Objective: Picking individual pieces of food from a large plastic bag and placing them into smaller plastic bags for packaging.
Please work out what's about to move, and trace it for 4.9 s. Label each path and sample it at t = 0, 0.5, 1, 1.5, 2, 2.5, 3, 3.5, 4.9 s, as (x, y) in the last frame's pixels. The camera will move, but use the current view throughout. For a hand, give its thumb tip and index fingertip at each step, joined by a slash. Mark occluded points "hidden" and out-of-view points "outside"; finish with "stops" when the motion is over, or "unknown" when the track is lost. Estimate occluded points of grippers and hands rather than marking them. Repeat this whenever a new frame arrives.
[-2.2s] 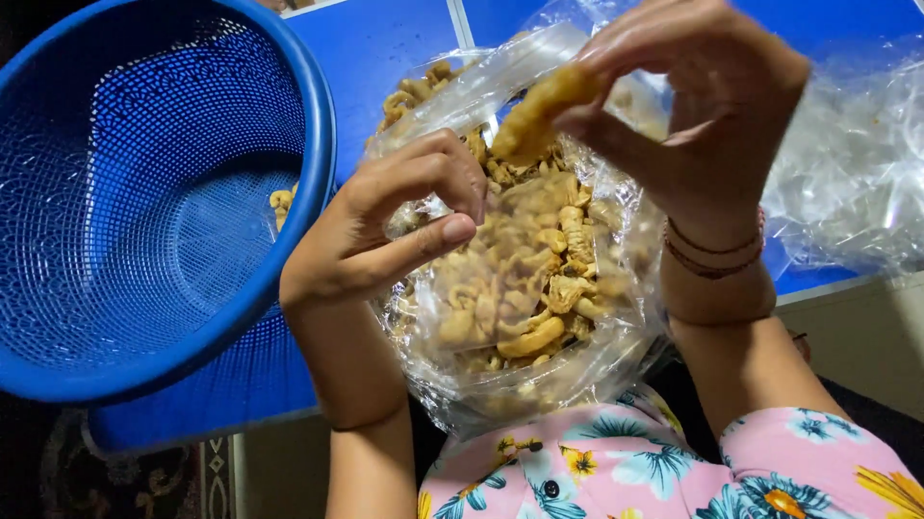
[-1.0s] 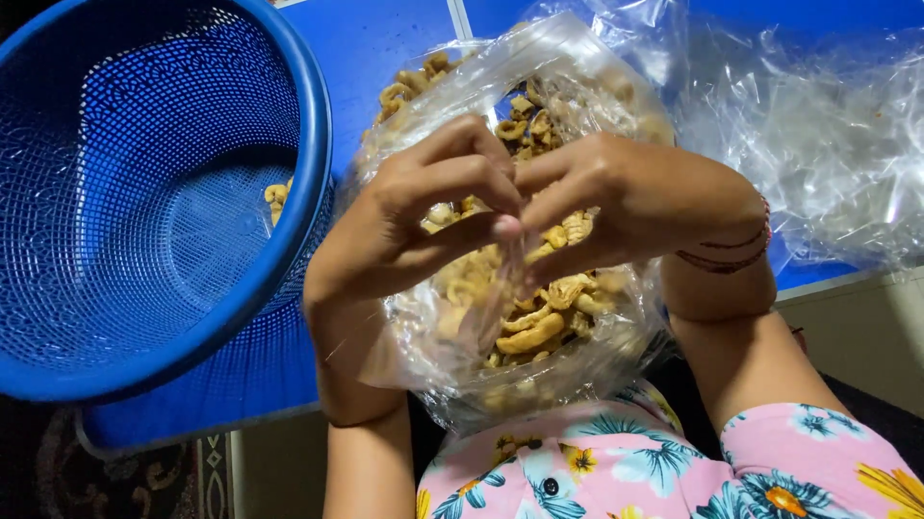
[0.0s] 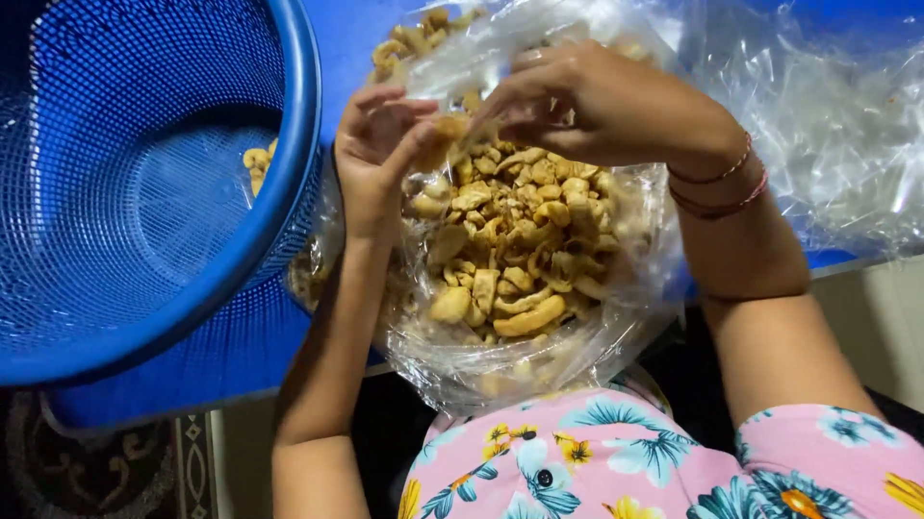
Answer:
small clear plastic bag: (448, 141) (439, 137) (471, 144) (479, 147) (514, 143) (516, 136) (519, 134) (517, 132) (490, 169)
long golden fried cracker: (445, 136) (426, 144) (447, 151) (456, 153) (475, 158) (478, 161) (485, 164) (484, 164) hidden
small pale fried cracker: hidden hidden (568, 145) (582, 103) (577, 109) hidden hidden hidden hidden
thin curved fried cracker: hidden hidden hidden hidden hidden (583, 112) (581, 110) (575, 122) (469, 172)
left hand: (429, 130)/(402, 94) (409, 133)/(388, 94) (431, 162)/(416, 99) (440, 167)/(424, 107) (464, 178)/(449, 122) (466, 179)/(452, 125) (474, 181)/(462, 132) (474, 181)/(462, 128) (492, 192)/(487, 141)
right hand: (508, 146)/(471, 128) (566, 190)/(553, 156) (593, 171)/(576, 158) (589, 115)/(599, 98) (578, 130)/(606, 109) (581, 138)/(605, 110) (580, 135)/(612, 99) (585, 131)/(606, 102) (522, 173)/(505, 168)

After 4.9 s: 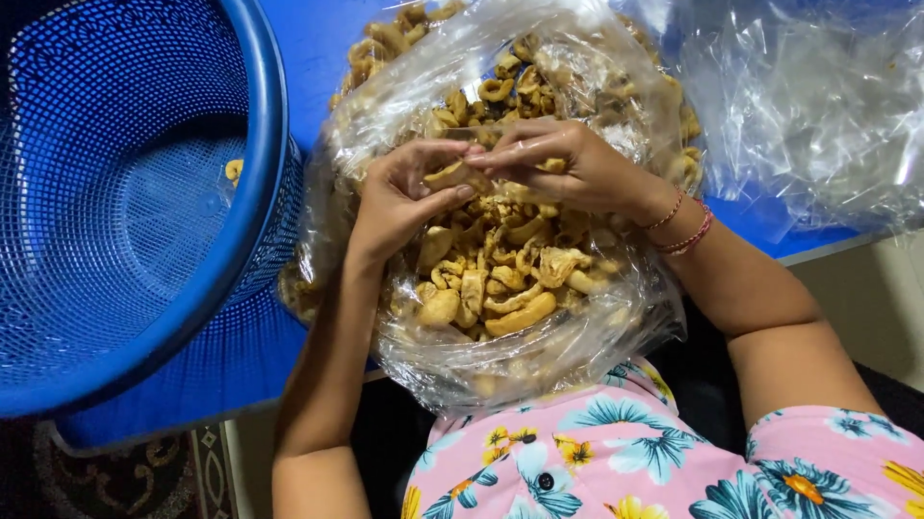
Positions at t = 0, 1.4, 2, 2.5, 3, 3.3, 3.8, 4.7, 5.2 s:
small clear plastic bag: (469, 170) (472, 152) (468, 154) (462, 160) (461, 166) (446, 177) (426, 153) (457, 162) (454, 170)
thin curved fried cracker: (448, 174) (433, 168) (428, 165) (420, 177) (416, 181) hidden hidden hidden hidden
curled fried cracker: hidden (523, 116) (475, 151) (452, 157) (446, 165) (429, 178) (393, 155) (424, 172) (421, 179)
oblong fried cracker: hidden hidden hidden hidden hidden hidden hidden (496, 155) (459, 170)
left hand: (473, 193)/(464, 142) (452, 189)/(439, 135) (462, 183)/(441, 122) (470, 193)/(450, 135) (472, 198)/(455, 139) (469, 197)/(455, 146) (427, 168)/(410, 116) (459, 187)/(448, 138) (467, 203)/(455, 140)
right hand: (502, 173)/(484, 168) (542, 138)/(556, 113) (526, 163)/(502, 138) (500, 204)/(467, 171) (514, 200)/(478, 164) (491, 228)/(454, 185) (553, 182)/(540, 164) (515, 165)/(526, 143) (503, 183)/(485, 174)

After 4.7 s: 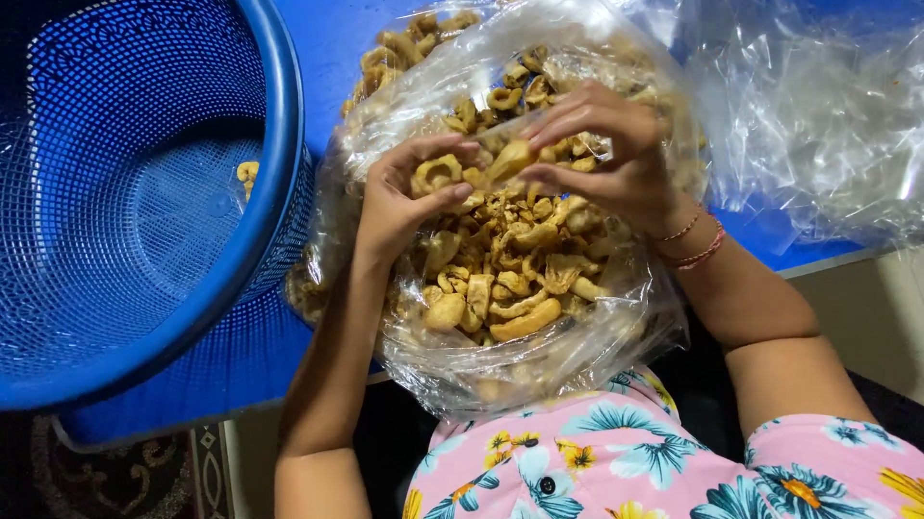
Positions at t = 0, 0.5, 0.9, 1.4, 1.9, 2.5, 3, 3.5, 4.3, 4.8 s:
small clear plastic bag: (469, 166) (466, 174) (412, 141) (403, 140) (412, 140) (470, 138) (408, 130) (410, 127) (426, 118) (437, 116)
oblong fried cracker: (508, 160) (470, 174) (398, 127) (390, 111) (406, 112) (468, 135) (399, 126) (400, 113) (423, 113) (429, 119)
pale fried cracker chunk: hidden hidden hidden hidden (540, 111) (538, 122) (430, 102) (431, 89) (453, 89) hidden
slender fried cracker: hidden hidden hidden hidden hidden hidden hidden hidden (533, 111) (505, 43)
left hand: (471, 190)/(461, 143) (477, 207)/(467, 145) (402, 145)/(406, 116) (392, 146)/(397, 110) (410, 153)/(402, 109) (449, 174)/(439, 139) (372, 151)/(405, 131) (366, 145)/(383, 102) (405, 155)/(392, 106) (416, 164)/(403, 108)
right hand: (526, 170)/(537, 149) (514, 188)/(496, 178) (530, 178)/(518, 143) (519, 189)/(519, 157) (535, 124)/(530, 107) (560, 133)/(570, 107) (524, 150)/(520, 130) (527, 195)/(523, 157) (526, 131)/(520, 100) (520, 65)/(520, 24)

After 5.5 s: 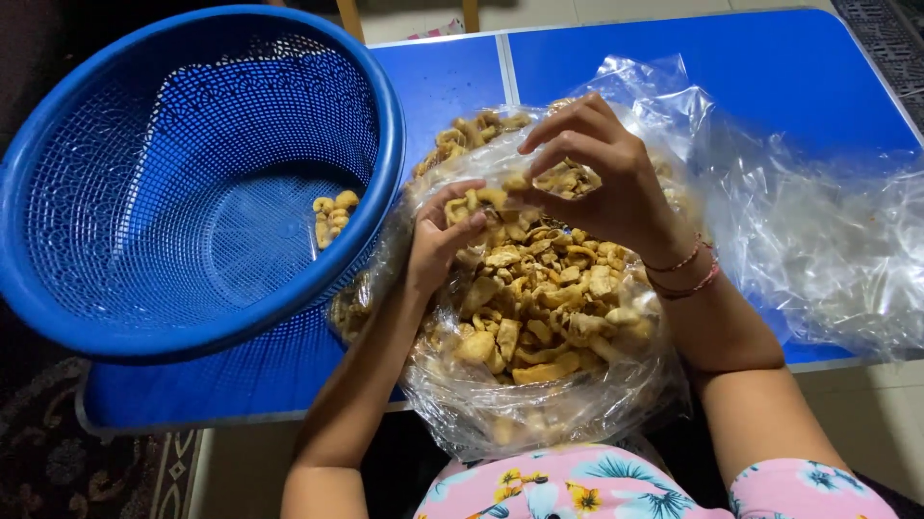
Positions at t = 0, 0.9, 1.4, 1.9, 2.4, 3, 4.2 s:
small clear plastic bag: (491, 199) (494, 214) (489, 216) (486, 215) (468, 206) (469, 192) (504, 197)
left hand: (483, 220)/(480, 188) (491, 220)/(490, 188) (498, 230)/(486, 196) (502, 236)/(487, 195) (462, 206)/(454, 183) (467, 212)/(454, 163) (490, 234)/(475, 178)
right hand: (513, 197)/(535, 174) (551, 221)/(533, 205) (541, 217)/(516, 207) (532, 220)/(522, 210) (556, 221)/(544, 184) (593, 221)/(576, 207) (537, 162)/(555, 150)

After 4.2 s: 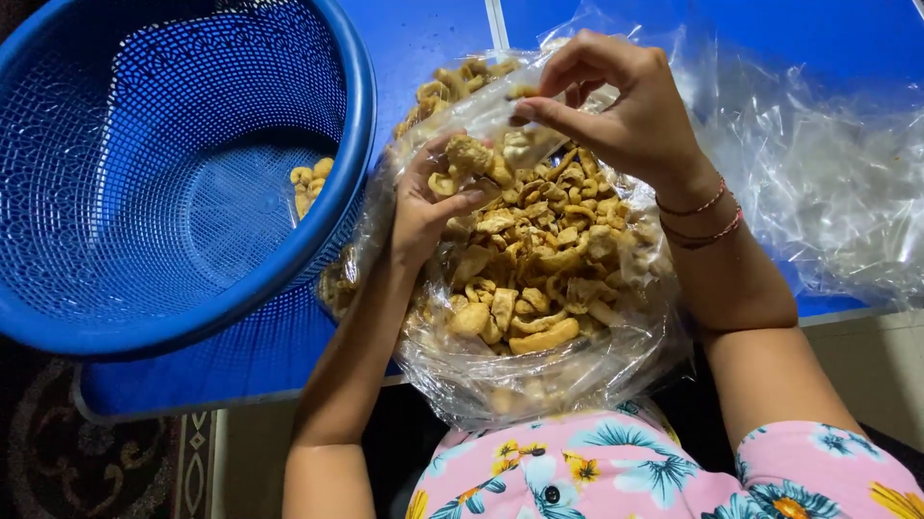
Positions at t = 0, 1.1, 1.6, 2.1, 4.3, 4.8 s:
small clear plastic bag: (488, 156) (481, 162) (452, 156) (458, 153) hidden hidden
left hand: (476, 198)/(456, 135) (467, 198)/(457, 140) (451, 175)/(431, 124) (450, 177)/(434, 125) (476, 168)/(477, 142) (485, 165)/(486, 145)
right hand: (521, 113)/(540, 97) (547, 123)/(511, 130) (556, 202)/(534, 163) (549, 176)/(549, 171) unknown

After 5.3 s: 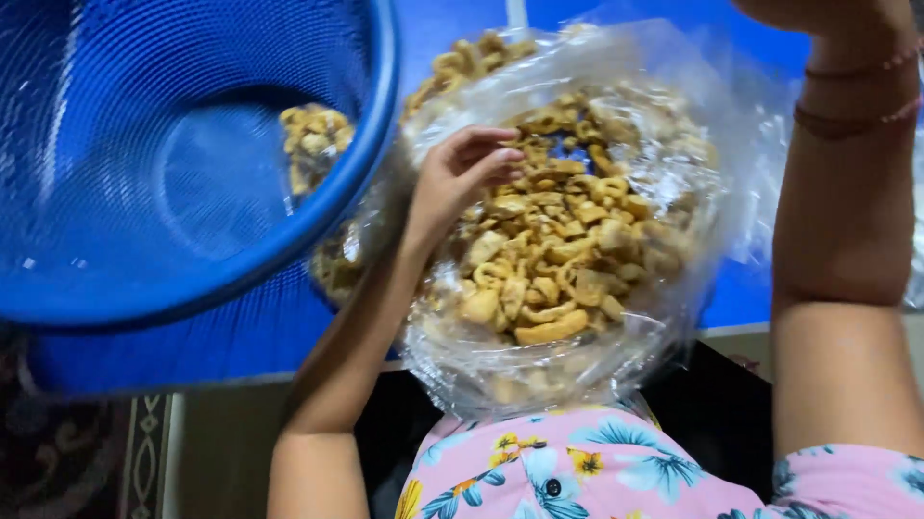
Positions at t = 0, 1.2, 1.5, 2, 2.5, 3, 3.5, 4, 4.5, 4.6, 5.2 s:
small clear plastic bag: hidden hidden (822, 119) (624, 216) (549, 223) (550, 220) (549, 229) (544, 233) (536, 246) (534, 248) (547, 232)
left hand: (513, 152)/(515, 131) (505, 158)/(506, 140) (510, 162)/(510, 144) (589, 219)/(589, 144) (548, 180)/(544, 157) (551, 183)/(534, 175) (554, 191)/(539, 185) (555, 195)/(541, 178) (554, 211)/(541, 185) (552, 210)/(540, 186) (557, 232)/(557, 176)

